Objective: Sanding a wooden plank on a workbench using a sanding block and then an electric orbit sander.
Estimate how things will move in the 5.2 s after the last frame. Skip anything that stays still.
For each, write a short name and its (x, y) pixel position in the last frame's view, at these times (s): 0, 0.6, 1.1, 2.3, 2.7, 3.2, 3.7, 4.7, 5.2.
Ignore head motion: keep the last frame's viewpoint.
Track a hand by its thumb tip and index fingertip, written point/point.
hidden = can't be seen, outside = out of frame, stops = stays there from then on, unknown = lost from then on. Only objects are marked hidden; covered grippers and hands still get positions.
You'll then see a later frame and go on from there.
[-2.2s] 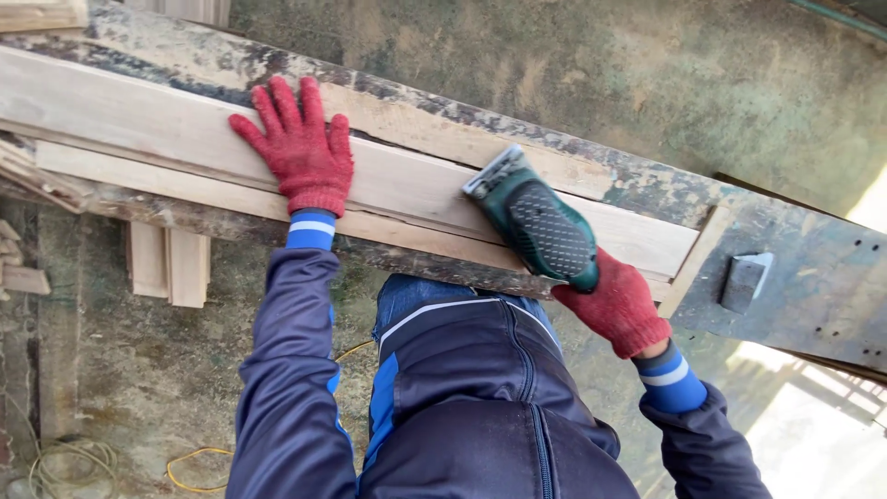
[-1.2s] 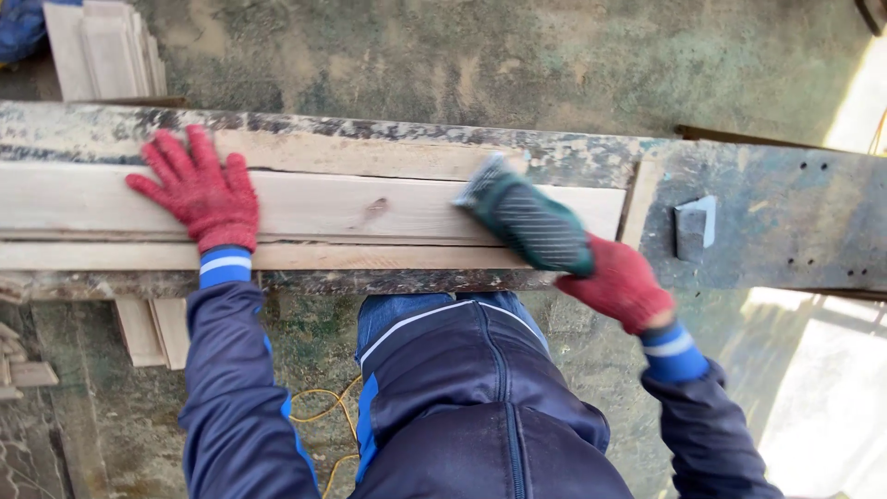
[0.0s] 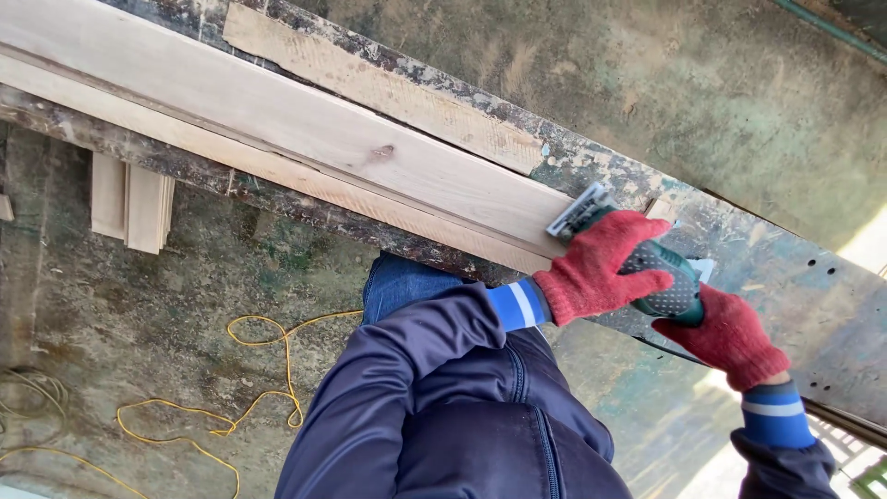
green electric orbit sander: (640, 266) (468, 223) (531, 223) (560, 211) (506, 197) (630, 254) (673, 287) (329, 164) (299, 164)
left hand: (672, 281)/(667, 222) (466, 186)/(450, 182) (549, 166)/(543, 167) (579, 158)/(574, 165) (491, 127)/(495, 154) (665, 188)/(656, 196) (735, 243)/(707, 252) (248, 102)/(282, 114) (207, 105)/(240, 107)
right hand: (652, 321)/(682, 306) (495, 269)/(509, 247) (532, 274)/(552, 253) (543, 267)/(564, 255) (505, 260)/(522, 236) (610, 306)/(633, 285) (644, 336)/(667, 340) (385, 223)/(390, 181) (362, 221)/(362, 174)

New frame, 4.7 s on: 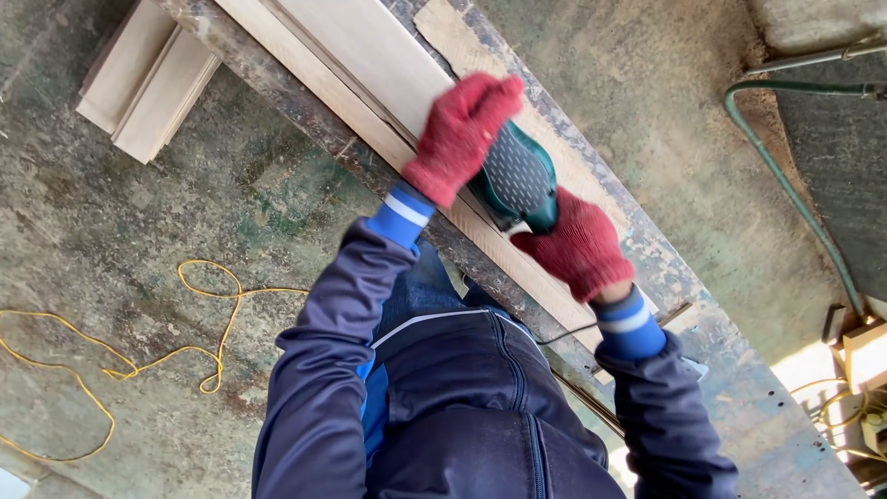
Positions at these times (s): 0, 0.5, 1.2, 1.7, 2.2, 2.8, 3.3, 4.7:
green electric orbit sander: (513, 173) (492, 163) (641, 336) (664, 375) (661, 356) (652, 345) (534, 223) (723, 406)
left hand: (511, 93)/(508, 112) (479, 77)/(484, 89) (700, 297)/(678, 301) (734, 356)/(710, 352) (747, 332)/(716, 334) (730, 319)/(698, 320) (559, 170)/(550, 178) (851, 417)/(819, 416)
right hand: (520, 245)/(537, 208) (505, 235)/(518, 191) (624, 380)/(653, 373) (650, 419)/(674, 413) (646, 401)/(668, 394) (635, 386)/(659, 383) (546, 293)/(561, 262) (696, 441)/(711, 436)

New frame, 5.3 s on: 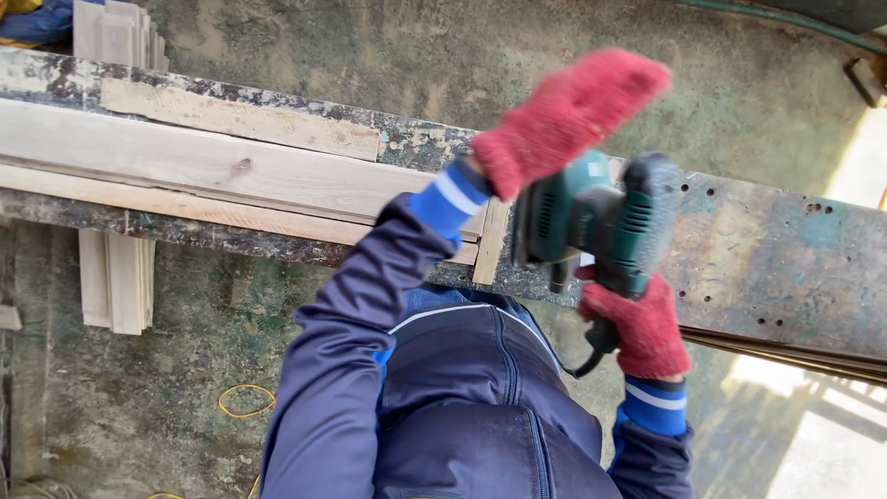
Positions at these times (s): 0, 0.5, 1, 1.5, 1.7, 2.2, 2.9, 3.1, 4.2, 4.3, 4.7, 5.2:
green electric orbit sander: (596, 222) (704, 235) (712, 240) (711, 230) (711, 230) (711, 230) hidden hidden hidden hidden hidden hidden
grey sanding block: (576, 225) (576, 225) (576, 225) (610, 203) (628, 200) (327, 145) (314, 143) (301, 144) (99, 138) (139, 141) (135, 160) outside
long pale wooden plank: (139, 152) (139, 152) (139, 152) (139, 152) (139, 152) (139, 152) (139, 152) (139, 152) (139, 152) (136, 129) (104, 139) (10, 153)
left hand: (633, 101)/(656, 78) (250, 243)/(252, 256) (253, 299)/(261, 293) (280, 299)/(284, 293) (222, 371)/(232, 366) (225, 408)/(232, 402) (52, 301)/(66, 296) outside outside outside outside outside
right hand: (593, 294)/(595, 266) (704, 295)/(691, 266) (698, 292)/(707, 302) (552, 228)/(600, 207) (573, 217)/(597, 211) (248, 195)/(241, 185) (199, 176)/(194, 133) (186, 169)/(183, 130) outside outside outside outside

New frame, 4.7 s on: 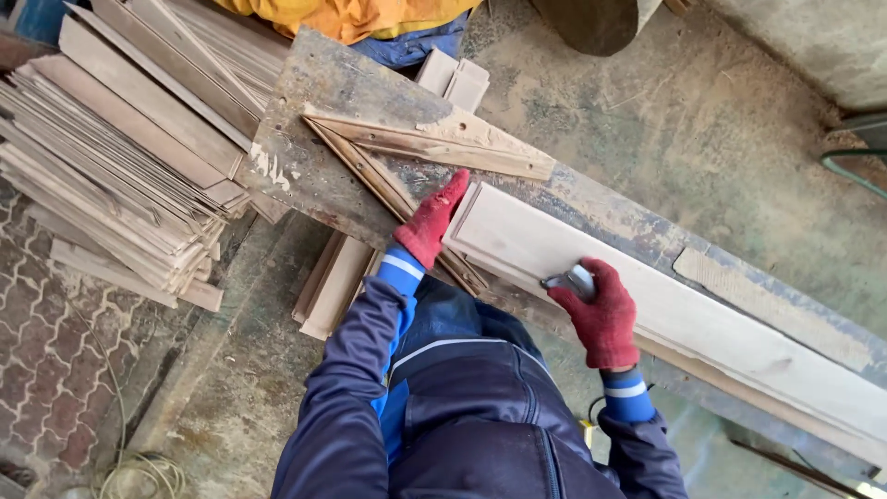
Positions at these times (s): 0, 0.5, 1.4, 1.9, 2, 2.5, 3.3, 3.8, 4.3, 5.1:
grey sanding block: (574, 283) (461, 259) (496, 197) (462, 261) (487, 220) (561, 247) (478, 227) (518, 279) (535, 229) (451, 247)
long pale wooden plank: (654, 308) (661, 339) (677, 334) (662, 345) (665, 347) (660, 340) (656, 337) (643, 331) (644, 335) (629, 326)
left hand: (463, 163)/(468, 179) (445, 169)/(495, 189) (444, 175)/(495, 189) (429, 169)/(489, 186) (433, 173)/(490, 188) (424, 172)/(486, 185) (422, 173)/(487, 185) (418, 174)/(482, 184) (405, 172)/(469, 178) (394, 165)/(460, 170)
right hand: (543, 288)/(592, 258) (434, 237)/(483, 225) (475, 164)/(512, 166) (428, 228)/(476, 226) (454, 193)/(501, 199) (526, 215)/(569, 224) (453, 196)/(498, 200) (491, 256)/(528, 245) (487, 216)/(524, 200) (426, 216)/(464, 220)

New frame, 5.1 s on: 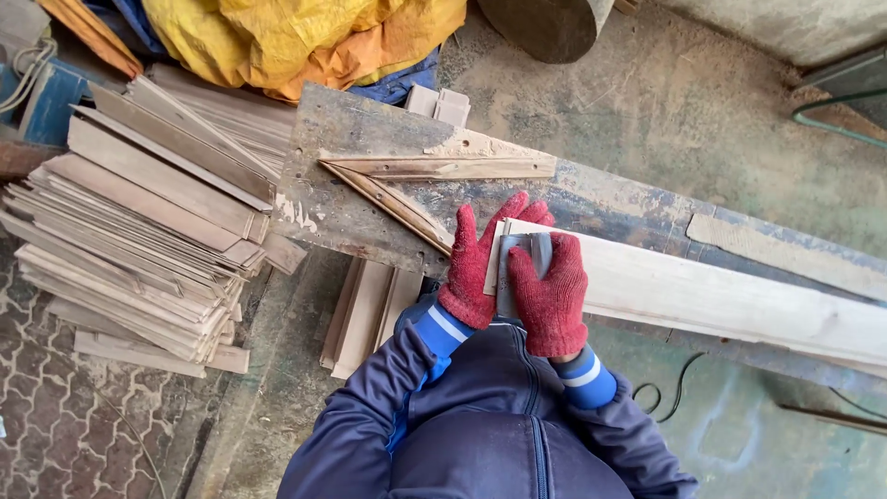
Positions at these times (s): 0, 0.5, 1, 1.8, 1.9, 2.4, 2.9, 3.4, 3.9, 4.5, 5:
grey sanding block: (521, 266) (524, 264) (529, 226) (593, 272) (594, 271) (551, 268) (551, 269) (609, 275) (589, 268) (628, 274) (553, 269)
long pale wooden plank: (700, 298) (701, 292) (709, 300) (683, 268) (678, 261) (678, 268) (672, 270) (667, 262) (670, 266) (693, 274) (670, 272)
left hand: (461, 205)/(521, 195) (480, 208)/(535, 203) (479, 215)/(530, 211) (491, 221)/(473, 211) (492, 223)/(478, 213) (502, 236)/(486, 217) (499, 240)/(483, 224) (498, 239)/(480, 224) (500, 238)/(484, 219) (489, 238)/(477, 215) (521, 239)/(477, 206)
right hand: (511, 245)/(543, 240) (520, 234)/(548, 235) (526, 204)/(549, 209) (590, 278)/(593, 262) (593, 277)/(597, 260) (551, 272)/(554, 259) (548, 276)/(550, 261) (601, 281)/(607, 265) (587, 275)/(597, 264) (627, 279)/(635, 272) (556, 273)/(569, 265)

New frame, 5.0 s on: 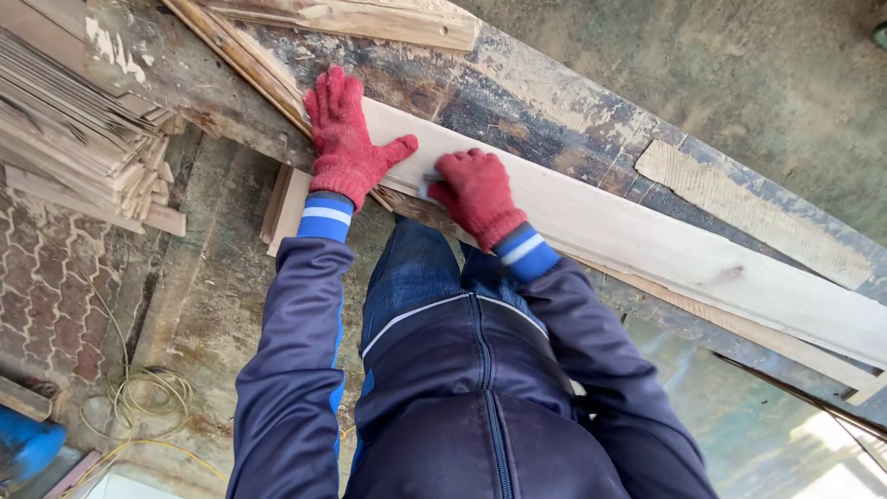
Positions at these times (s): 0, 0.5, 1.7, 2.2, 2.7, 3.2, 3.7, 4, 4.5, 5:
grey sanding block: (432, 184) (542, 227) (410, 196) (497, 223) (517, 225) (539, 229) (599, 252) (504, 218) (512, 183) (360, 102)
long pale wooden plank: (582, 222) (609, 232) (573, 236) (566, 231) (563, 209) stops
left hand: (412, 138)/(354, 77) (417, 149)/(354, 73) (316, 121)/(329, 85) (404, 178)/(359, 98) (498, 148)/(454, 98) (495, 153)/(463, 103) (495, 151)/(463, 100) (466, 157)/(449, 109) (339, 122)/(281, 65) (323, 123)/(285, 67)
right hand: (437, 191)/(453, 183) (543, 235)/(556, 232) (401, 197)/(414, 183) (487, 226)/(504, 216) (521, 227)/(534, 216) (541, 231)/(553, 219) (592, 253)/(604, 241) (498, 222)/(516, 207) (477, 191)/(524, 162) (341, 125)/(361, 78)

